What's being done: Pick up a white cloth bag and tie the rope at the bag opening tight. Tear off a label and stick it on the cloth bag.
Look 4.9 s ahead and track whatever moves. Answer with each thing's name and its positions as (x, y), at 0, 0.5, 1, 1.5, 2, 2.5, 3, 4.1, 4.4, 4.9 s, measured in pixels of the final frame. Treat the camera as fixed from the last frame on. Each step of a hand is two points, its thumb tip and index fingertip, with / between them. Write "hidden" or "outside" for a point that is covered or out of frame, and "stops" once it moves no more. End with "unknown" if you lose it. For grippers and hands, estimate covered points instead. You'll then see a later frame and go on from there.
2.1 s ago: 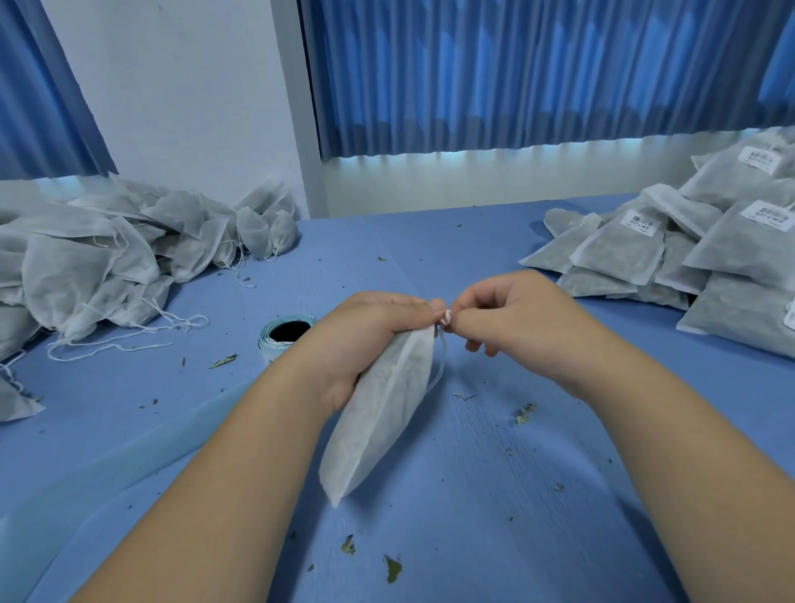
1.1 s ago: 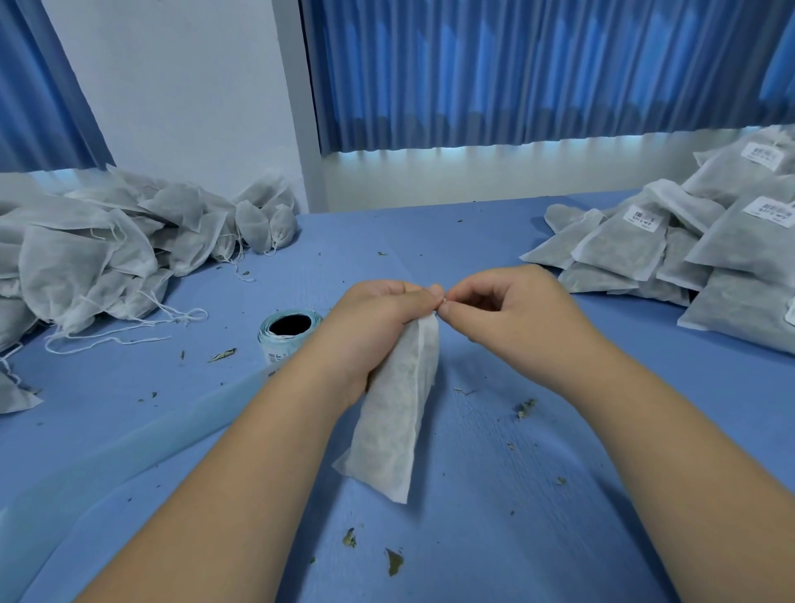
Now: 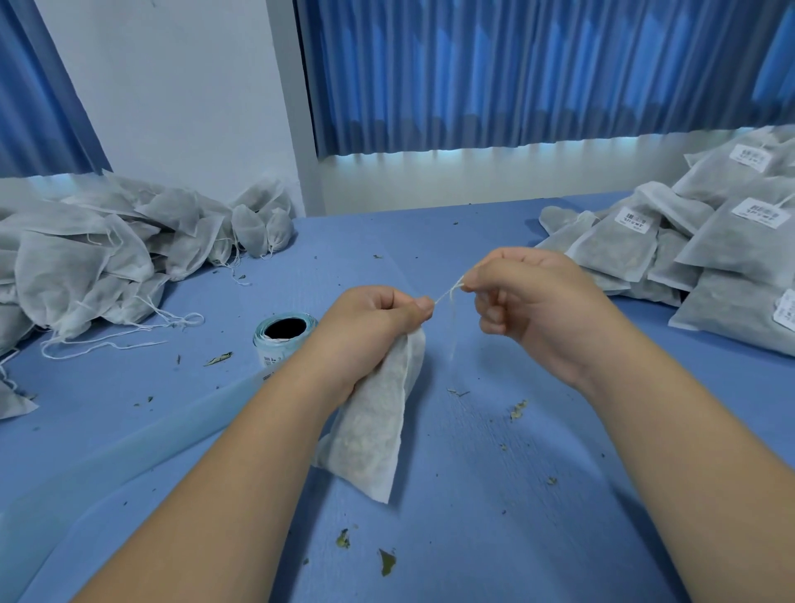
white cloth drawstring bag: (373, 416) (383, 419) (389, 416) (396, 424) (480, 412) (443, 341) (426, 333) (222, 446) (227, 458) (227, 451)
left hand: (431, 298)/(425, 321) (422, 282)/(418, 305) (413, 284)/(411, 305) (418, 287)/(413, 307) (480, 340)/(471, 373) (429, 278)/(430, 307) (426, 302)/(439, 313) (202, 400)/(202, 419) (205, 415)/(215, 423) (198, 408)/(205, 418)
right hand: (464, 288)/(475, 293) (477, 285)/(482, 292) (456, 274)/(482, 302) (449, 297)/(493, 294) (544, 243)/(565, 251) (434, 299)/(446, 303) (447, 312)/(417, 305) (265, 402)/(234, 382) (265, 401)/(266, 405) (313, 387)/(289, 374)

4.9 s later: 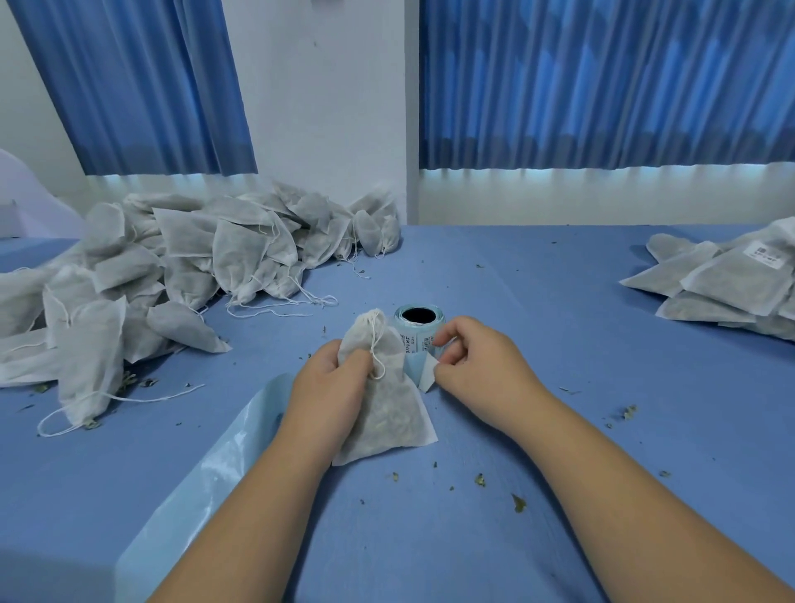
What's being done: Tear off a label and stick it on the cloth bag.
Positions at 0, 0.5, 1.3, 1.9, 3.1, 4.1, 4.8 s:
white cloth drawstring bag: (388, 398) (383, 396) (428, 414) (413, 405) (408, 418) outside outside
white barcode label: (429, 372) (445, 377) (412, 331) (403, 347) (402, 382) (791, 271) outside
left hand: (371, 362)/(374, 371) (363, 357)/(365, 369) (420, 385)/(435, 366) (406, 372)/(431, 357) (413, 346)/(407, 358) (677, 298)/(643, 292) (516, 304)/(531, 297)
right hand: (445, 364)/(433, 349) (451, 365)/(425, 362) (430, 335)/(417, 321) (433, 349)/(409, 349) (393, 384)/(399, 367) (784, 328)/(773, 328) (574, 326)/(565, 324)

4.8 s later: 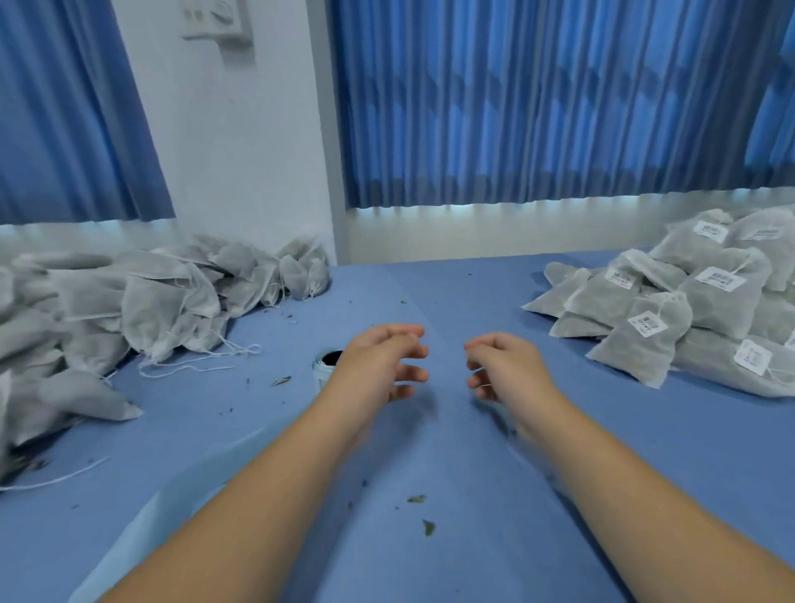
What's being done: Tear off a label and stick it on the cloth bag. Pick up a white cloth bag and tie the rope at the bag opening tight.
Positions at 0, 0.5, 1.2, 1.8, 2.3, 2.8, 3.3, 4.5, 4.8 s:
white cloth drawstring bag: (87, 395) (87, 395) (61, 375) (285, 308) (406, 381) (359, 419) (385, 448) (390, 455) (400, 447)
left hand: (414, 341)/(426, 334) (201, 364)/(214, 355) (115, 379)/(126, 370) (243, 297)/(259, 291) (366, 319)/(372, 277) (478, 342)/(459, 361) (445, 366)/(452, 381) (429, 360)/(445, 383) (450, 371)/(464, 393)
right hand: (471, 354)/(463, 353) (320, 352)/(322, 343) (324, 355)/(325, 346) (356, 326)/(363, 291) (439, 345)/(434, 363) (441, 373)/(443, 391) (453, 345)/(451, 364) (431, 376)/(438, 399) (456, 351)/(455, 370)

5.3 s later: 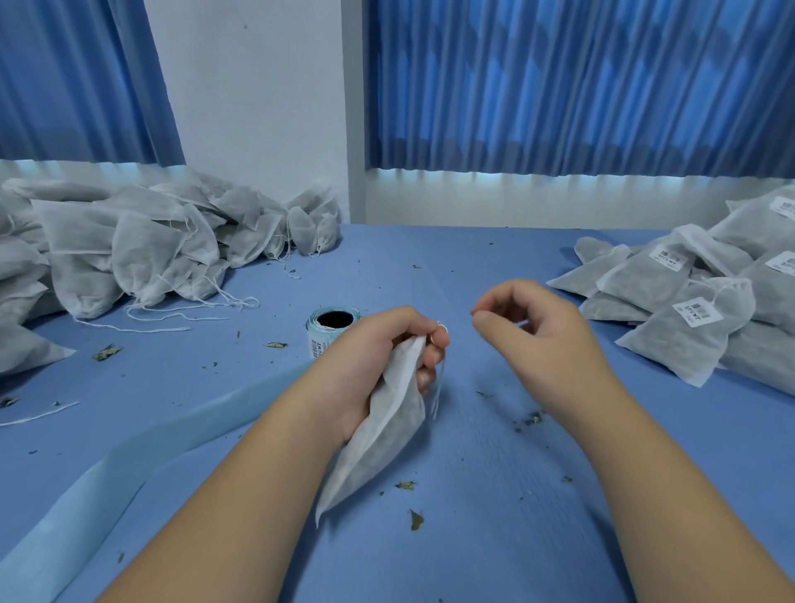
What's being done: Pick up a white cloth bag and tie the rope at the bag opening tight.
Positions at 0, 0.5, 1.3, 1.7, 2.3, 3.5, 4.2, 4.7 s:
white cloth drawstring bag: (383, 423) (384, 430) (384, 447) (387, 443) (390, 453) (386, 448) stops
left hand: (440, 332)/(443, 350) (449, 348)/(451, 369) (462, 352)/(459, 360) (452, 338)/(458, 351) (449, 339)/(451, 350) (460, 343)/(456, 362) (462, 349)/(449, 366) (445, 335)/(440, 357)
right hand: (474, 318)/(473, 323) (456, 344)/(461, 358) (475, 357)/(467, 368) (456, 344)/(467, 336) (456, 350)/(450, 361) (458, 344)/(457, 362) (456, 344)/(456, 359) (456, 338)/(450, 348)

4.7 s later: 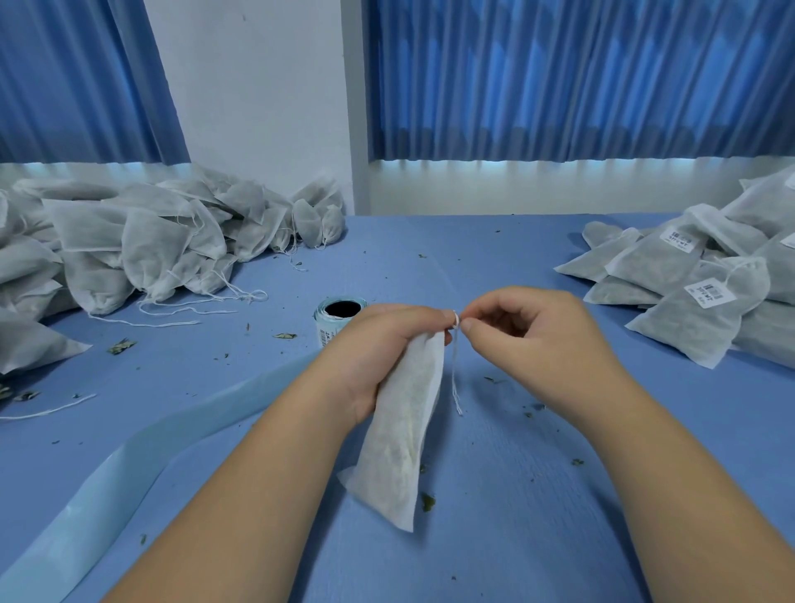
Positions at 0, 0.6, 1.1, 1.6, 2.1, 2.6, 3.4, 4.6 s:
white cloth drawstring bag: (400, 429) (407, 443) (409, 440) (417, 437) (409, 427) (416, 441) (437, 400) (308, 400)
left hand: (453, 321)/(448, 342) (469, 327)/(466, 344) (470, 316)/(467, 337) (463, 314)/(460, 332) (437, 302)/(437, 318) (470, 323)/(462, 344) (435, 318)/(437, 341) (278, 368)/(286, 368)
right hand: (464, 323)/(457, 333) (469, 328)/(476, 348) (488, 296)/(501, 302) (494, 287)/(498, 297) (479, 303)/(467, 318) (506, 291)/(535, 292) (438, 356)/(455, 355) (415, 353)/(395, 353)

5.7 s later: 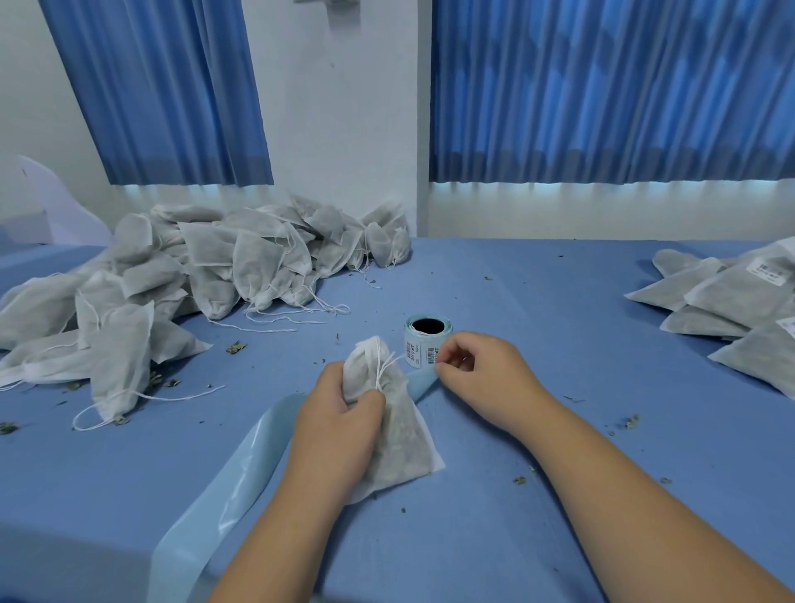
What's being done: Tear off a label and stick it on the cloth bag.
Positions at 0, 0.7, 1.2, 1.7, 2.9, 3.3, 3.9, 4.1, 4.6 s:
white cloth drawstring bag: (395, 429) (391, 428) (394, 422) (489, 418) (477, 428) (489, 428) (625, 398) (765, 383) outside
white barcode label: (434, 356) (452, 372) (479, 358) (529, 335) (475, 388) (485, 399) (625, 367) (763, 356) outside
left hand: (366, 395)/(372, 388) (362, 389)/(367, 383) (367, 392)/(376, 385) (477, 385)/(468, 346) (476, 380)/(471, 360) (477, 371)/(477, 363) (607, 321)/(609, 342) (735, 310)/(729, 332) outside
right hand: (440, 366)/(439, 369) (466, 370)/(459, 359) (500, 365)/(485, 362) (544, 362)/(532, 335) (498, 399)/(471, 399) (486, 382)/(475, 393) (660, 365)/(609, 364) (781, 394)/(732, 385) outside

